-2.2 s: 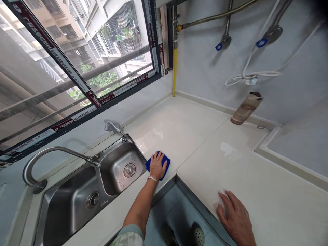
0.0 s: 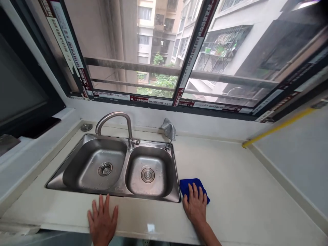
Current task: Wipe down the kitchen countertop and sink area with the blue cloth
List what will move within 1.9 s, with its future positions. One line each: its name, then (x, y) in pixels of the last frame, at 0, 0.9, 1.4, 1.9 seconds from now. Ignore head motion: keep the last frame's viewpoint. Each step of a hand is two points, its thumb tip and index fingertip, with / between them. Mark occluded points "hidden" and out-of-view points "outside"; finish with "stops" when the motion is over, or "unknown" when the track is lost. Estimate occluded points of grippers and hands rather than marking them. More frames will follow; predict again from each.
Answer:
blue cloth: (194, 191) (182, 149) (181, 142) (180, 147)
right hand: (187, 196)/(190, 184) (177, 152)/(178, 146) (173, 144)/(175, 139) (176, 149)/(175, 143)

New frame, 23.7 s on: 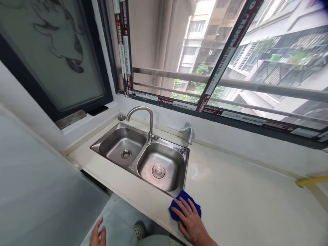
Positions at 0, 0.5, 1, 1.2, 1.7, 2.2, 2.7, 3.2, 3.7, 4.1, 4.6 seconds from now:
blue cloth: (185, 208) (201, 172) (200, 149) (199, 149) (198, 156) (195, 180) (199, 157) (196, 149) (197, 165) (199, 177) (176, 163)
left hand: (105, 218)/(106, 210) (133, 196)/(130, 184) (131, 198)/(129, 184) (131, 198)/(129, 184) (132, 196)/(130, 184) (132, 197)/(129, 185) (131, 197)/(129, 185) (129, 198)/(129, 185) (130, 198)/(128, 187) (120, 184)/(118, 178) (122, 179)/(118, 173)
right hand: (183, 221)/(171, 208) (192, 172)/(191, 164) (191, 146)/(192, 143) (191, 145)/(192, 142) (189, 157)/(188, 154) (185, 183)/(183, 178) (191, 155)/(189, 151) (188, 152)/(185, 150) (187, 166)/(185, 162) (190, 180)/(192, 168) (176, 161)/(177, 156)

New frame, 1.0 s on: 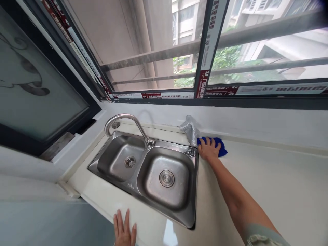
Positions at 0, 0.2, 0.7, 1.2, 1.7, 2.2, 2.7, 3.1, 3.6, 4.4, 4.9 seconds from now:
blue cloth: (212, 146) (212, 146) (211, 158) (210, 196) (212, 159) (208, 147) (211, 172) (214, 193) (180, 176) (166, 141) hidden
left hand: (133, 227)/(128, 211) (133, 227)/(127, 212) (133, 226)/(128, 211) (134, 226)/(128, 213) (132, 227)/(127, 213) (131, 227)/(127, 213) (132, 226)/(128, 212) (119, 211)/(117, 202) (120, 205)/(116, 197) stops
right hand: (200, 145)/(200, 139) (200, 143)/(200, 138) (199, 161)/(197, 156) (197, 201)/(193, 193) (201, 158)/(198, 152) (196, 153)/(193, 151) (197, 175)/(195, 168) (203, 196)/(203, 181) (179, 175)/(181, 166) (165, 143)/(162, 140) unknown

